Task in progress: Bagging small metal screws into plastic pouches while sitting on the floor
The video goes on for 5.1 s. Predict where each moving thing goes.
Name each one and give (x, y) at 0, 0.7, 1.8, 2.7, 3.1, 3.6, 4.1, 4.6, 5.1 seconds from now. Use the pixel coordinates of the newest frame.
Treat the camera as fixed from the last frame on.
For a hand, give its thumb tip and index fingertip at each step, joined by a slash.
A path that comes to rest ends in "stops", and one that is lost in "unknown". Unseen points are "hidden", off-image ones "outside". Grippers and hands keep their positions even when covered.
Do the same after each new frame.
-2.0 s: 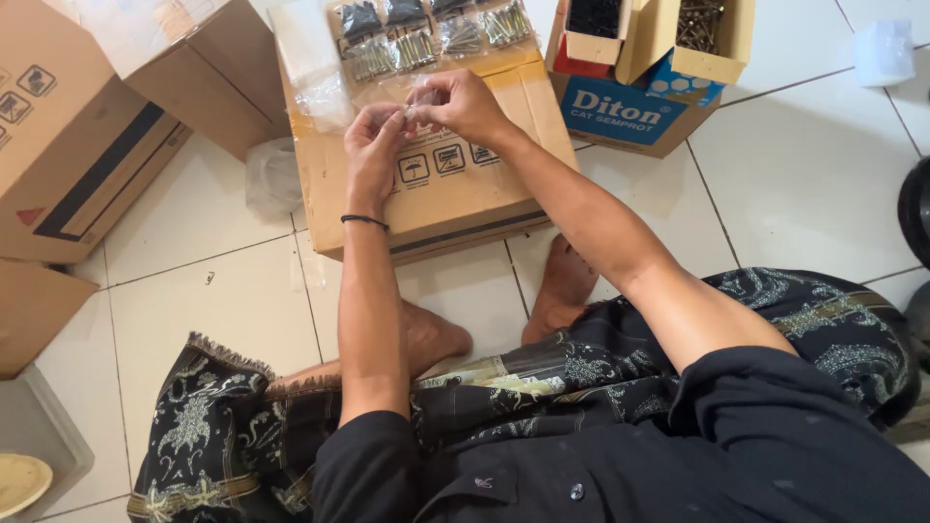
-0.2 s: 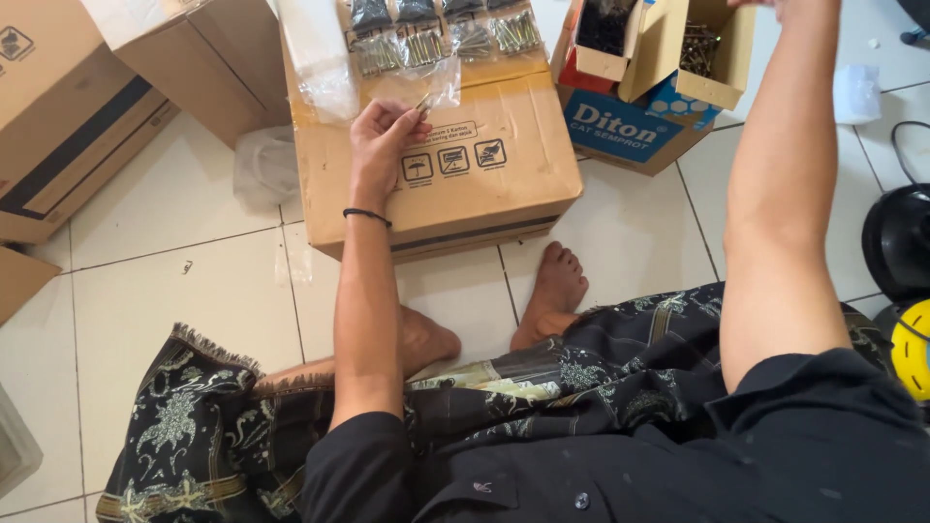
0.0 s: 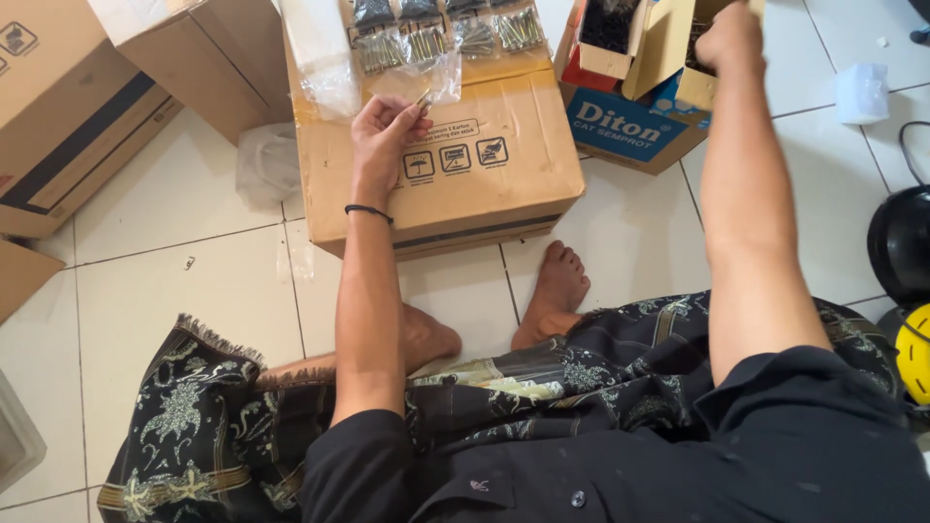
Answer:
clear plastic pouch of screws: (429, 89) (429, 98) (430, 91) (424, 98) (422, 105) (420, 110) (411, 106) stops
first pinch of brass screws: hidden hidden (484, 43) (440, 91) (428, 103) hidden hidden hidden hidden
left hand: (417, 107)/(409, 108) (417, 114)/(408, 113) (417, 116)/(409, 115) (421, 119)/(413, 115) (425, 122)/(416, 115) (425, 121)/(419, 117) (389, 102)/(410, 105) (411, 116)/(395, 83) (405, 111)/(401, 102)
right hand: (708, 37)/(709, 36) (714, 31)/(699, 39) (513, 26)/(516, 33) (457, 75)/(456, 68) (432, 100)/(433, 92) (427, 104)/(432, 100) stops

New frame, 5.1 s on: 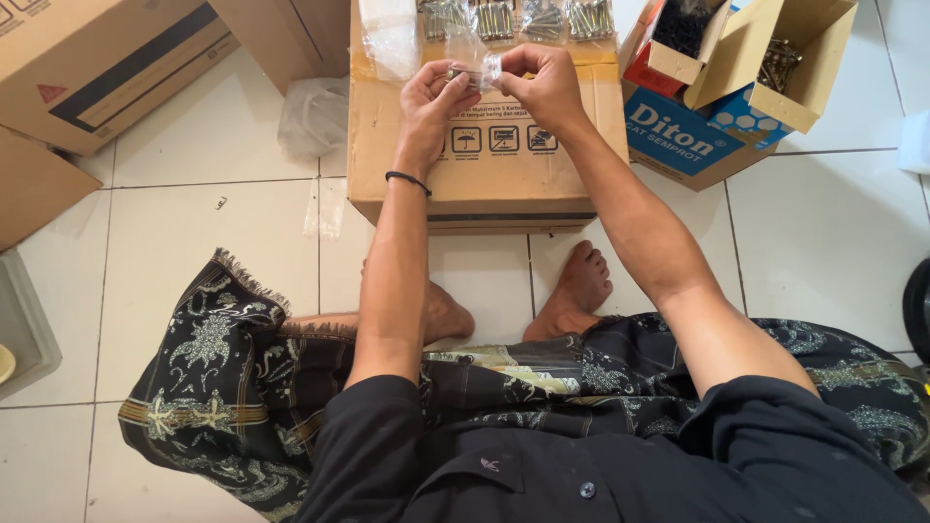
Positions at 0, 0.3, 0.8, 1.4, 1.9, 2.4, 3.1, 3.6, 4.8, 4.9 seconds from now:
second pinch of brass screws: hidden hidden hidden hidden hidden hidden hidden outside (494, 65) (484, 63)
left hand: (467, 79)/(464, 70) (462, 76)/(460, 67) (463, 79)/(457, 77) (444, 69)/(445, 67) (444, 67)/(445, 66) (451, 63)/(450, 64) (452, 68)/(451, 68) (451, 72)/(447, 68) stops
right hand: (490, 76)/(492, 73) (479, 82)/(486, 74) (472, 84)/(479, 74) (479, 72)/(478, 64) outside (772, 69)/(773, 71) (791, 29)/(778, 48) outside (509, 59)/(515, 53) (501, 57)/(507, 51)

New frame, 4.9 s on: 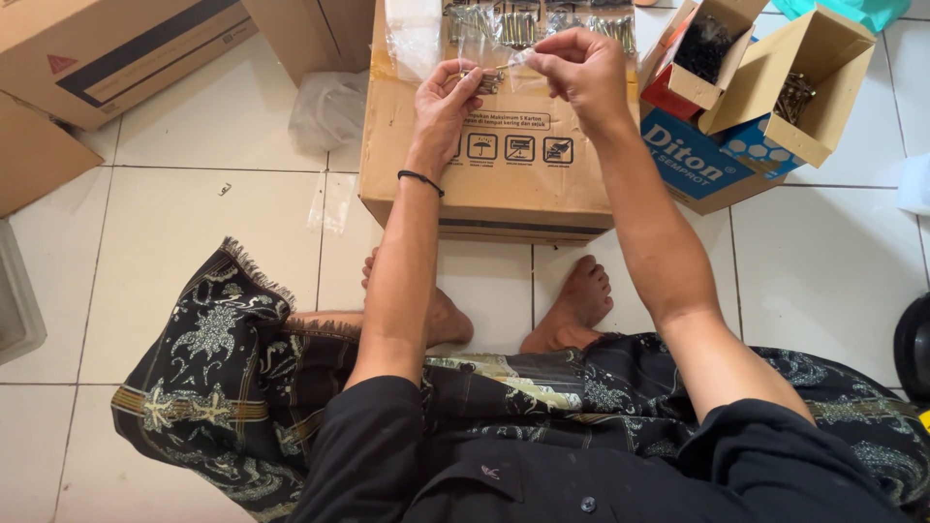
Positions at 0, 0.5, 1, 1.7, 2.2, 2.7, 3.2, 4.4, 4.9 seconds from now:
clear plastic pouch of screws: (491, 73) (491, 73) (496, 80) (491, 84) (492, 85) (493, 82) (495, 86) (493, 83) (524, 74)
second pinch of brass screws: (510, 65) (554, 47) (510, 77) hidden hidden hidden hidden hidden hidden
left hand: (479, 76)/(473, 67) (476, 74)/(470, 65) (484, 78)/(479, 69) (491, 85)/(488, 68) (491, 85)/(480, 67) (505, 93)/(494, 78) (504, 89)/(494, 79) (481, 73)/(478, 71) (516, 99)/(509, 83)
right hand: (527, 61)/(534, 55) (561, 45)/(571, 41) (515, 77)/(525, 75) (504, 86)/(505, 75) (501, 82)/(507, 78) (510, 84)/(513, 81) (512, 90)/(514, 80) (502, 95)/(514, 86) (543, 66)/(547, 58)

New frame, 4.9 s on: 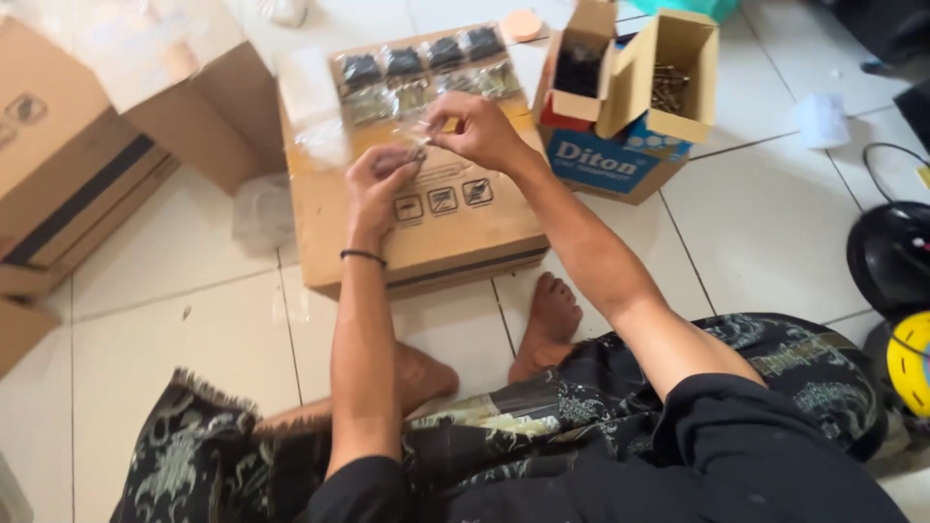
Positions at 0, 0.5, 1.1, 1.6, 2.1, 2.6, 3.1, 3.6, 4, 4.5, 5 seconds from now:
clear plastic pouch of screws: (414, 141) (411, 131) (414, 134) (412, 137) (419, 141) (416, 157) (425, 149) (428, 150) (425, 163) (429, 153) (428, 161)
third pinch of brass screws: hidden hidden hidden hidden hidden (428, 142) (477, 66) (449, 100) (437, 156) (462, 128) hidden

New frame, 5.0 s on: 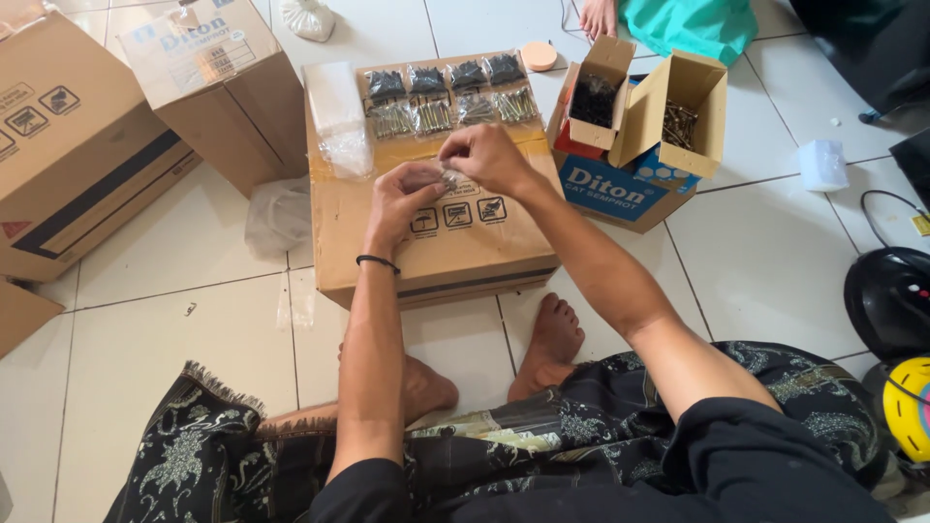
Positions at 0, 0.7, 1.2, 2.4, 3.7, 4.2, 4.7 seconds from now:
clear plastic pouch of screws: (449, 177) (437, 172) (433, 177) (423, 173) (425, 175) (422, 178) (428, 170)
left hand: (451, 189)/(443, 168) (445, 187)/(437, 172) (445, 187)/(436, 176) (424, 161)/(424, 161) (413, 168)/(415, 157) (416, 173)/(411, 155) (426, 177)/(414, 156)

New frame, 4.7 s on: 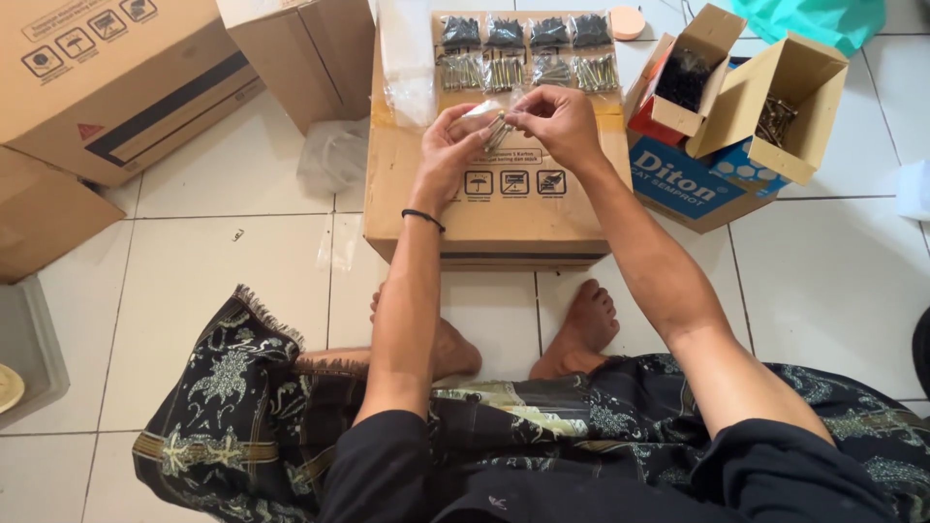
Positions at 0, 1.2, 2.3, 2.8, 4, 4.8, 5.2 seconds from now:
single long brass screw: hidden hidden hidden hidden (580, 86) (511, 124) hidden
left hand: (489, 134)/(479, 109) (500, 141)/(498, 138) (504, 143)/(497, 134) (500, 143)/(500, 134) (478, 121)/(496, 134) (489, 125)/(507, 137) (502, 140)/(510, 132)
right hand: (501, 118)/(511, 115) (804, 88)/(803, 103) (763, 129)/(764, 127) (813, 49)/(811, 60) (582, 65)/(579, 53) (526, 126)/(527, 118) (511, 120)/(517, 111)

